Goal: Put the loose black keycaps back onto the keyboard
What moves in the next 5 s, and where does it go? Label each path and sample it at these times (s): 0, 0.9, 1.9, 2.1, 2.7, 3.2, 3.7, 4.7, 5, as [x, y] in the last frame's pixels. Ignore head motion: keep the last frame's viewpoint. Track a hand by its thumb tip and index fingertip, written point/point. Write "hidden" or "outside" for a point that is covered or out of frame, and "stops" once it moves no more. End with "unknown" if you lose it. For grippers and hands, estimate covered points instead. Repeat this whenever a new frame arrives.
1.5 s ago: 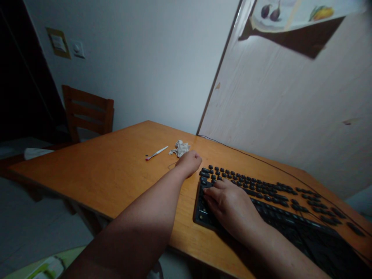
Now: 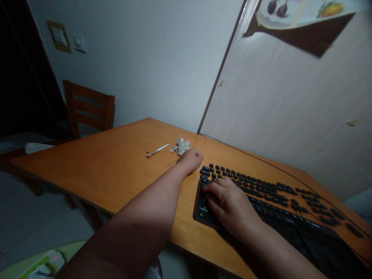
right hand: [211, 196]/[205, 196] [212, 198]/[204, 197] [212, 197]/[205, 201] [212, 198]/[203, 197] [212, 198]/[205, 197] [212, 197]/[208, 202] [210, 197]/[207, 205] [218, 192]/[212, 191] [222, 196]/[211, 190]

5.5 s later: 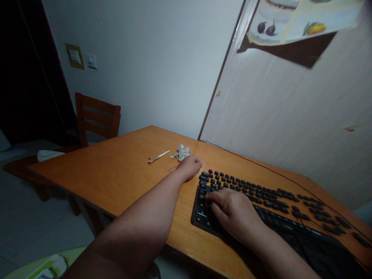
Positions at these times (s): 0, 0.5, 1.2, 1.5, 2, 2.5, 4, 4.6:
small black keycap: [210, 171] [210, 171] [210, 171] [210, 171] [210, 171] [210, 171] [212, 170] [219, 177]
left hand: [199, 165]/[199, 167] [199, 165]/[198, 167] [199, 166]/[198, 167] [199, 166]/[198, 167] [200, 166]/[198, 168] [203, 168]/[201, 167] [209, 172]/[208, 169] [214, 177]/[211, 177]
right hand: [215, 204]/[205, 202] [215, 203]/[205, 203] [244, 182]/[233, 173] [269, 181]/[260, 171] [300, 193]/[295, 195] [297, 190]/[292, 194] [295, 189]/[290, 192] [293, 188]/[286, 191]

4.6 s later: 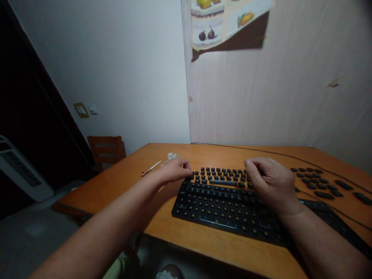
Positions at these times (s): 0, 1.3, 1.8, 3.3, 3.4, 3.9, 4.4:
small black keycap: [192, 174] [205, 185] [198, 175] [190, 194] stops
left hand: [190, 175]/[189, 175] [205, 187]/[203, 184] [198, 175]/[196, 174] [188, 165]/[189, 168] stops
right hand: [248, 165]/[248, 170] [206, 192]/[199, 185] [202, 178]/[198, 175] [195, 197]/[192, 196] [195, 197]/[192, 196] [194, 198]/[193, 199] [195, 198]/[194, 199]

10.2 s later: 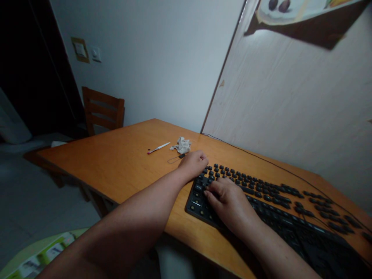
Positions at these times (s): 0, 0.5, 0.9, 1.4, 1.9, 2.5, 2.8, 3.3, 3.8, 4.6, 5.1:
right hand: [209, 193]/[210, 198] [209, 194]/[210, 200] [216, 188]/[216, 194] [217, 195]/[208, 195] [216, 197]/[207, 196] [216, 194]/[209, 194] [218, 192]/[210, 191] [237, 171]/[230, 169] [230, 163]/[228, 163] [217, 164]/[218, 162] [216, 164]/[216, 162]

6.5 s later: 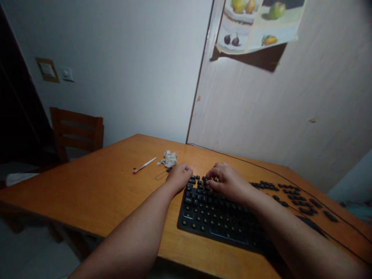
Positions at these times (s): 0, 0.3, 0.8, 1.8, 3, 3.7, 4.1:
small black keycap: [206, 179] [206, 184] [204, 201] stops
right hand: [210, 182]/[207, 181] [210, 189]/[208, 188] [206, 204]/[206, 205] [207, 207]/[208, 211] [204, 203]/[210, 215] stops

